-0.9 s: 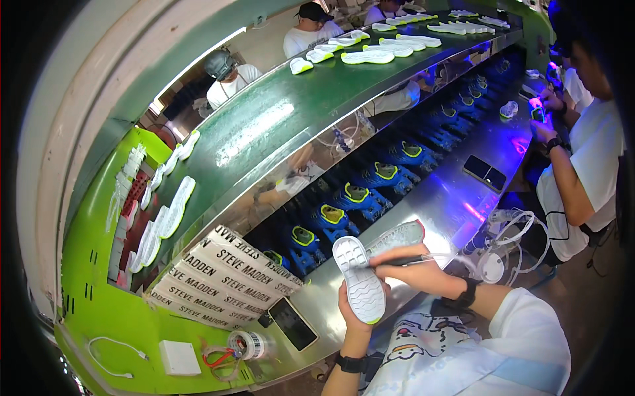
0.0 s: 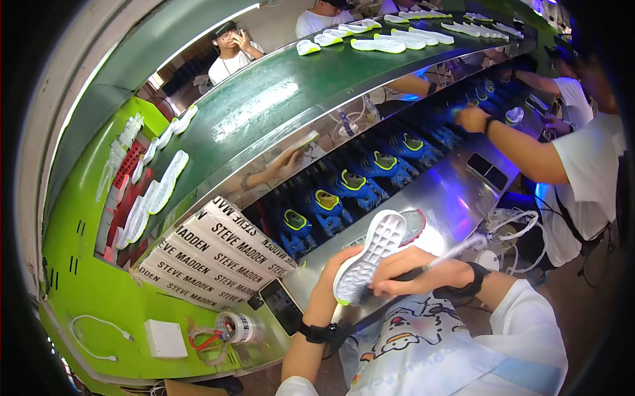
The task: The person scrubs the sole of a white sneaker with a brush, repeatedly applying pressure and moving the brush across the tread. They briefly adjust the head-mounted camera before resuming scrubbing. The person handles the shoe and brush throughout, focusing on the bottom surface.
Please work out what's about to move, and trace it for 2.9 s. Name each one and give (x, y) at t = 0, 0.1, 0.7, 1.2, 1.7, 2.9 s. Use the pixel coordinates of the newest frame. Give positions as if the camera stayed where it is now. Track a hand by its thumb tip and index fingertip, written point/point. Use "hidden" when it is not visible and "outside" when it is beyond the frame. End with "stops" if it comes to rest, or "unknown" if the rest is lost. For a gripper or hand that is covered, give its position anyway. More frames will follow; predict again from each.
white shoe sole with lime trim: (370, 256) (375, 258) (364, 260) (188, 146) stops
black brush with attached tube: (402, 277) (400, 288) (425, 234) (423, 227) (419, 243) (422, 234)
left hand: (358, 247)/(378, 247) (367, 245)/(383, 248) (363, 245)/(373, 247) (242, 148)/(252, 142) (238, 159)/(229, 154) (339, 229)/(321, 207)
right hand: (385, 289)/(381, 291) (388, 299)/(382, 299) (425, 234)/(420, 242) (428, 221)/(422, 225) (430, 247)/(414, 249) (439, 229)/(425, 240)

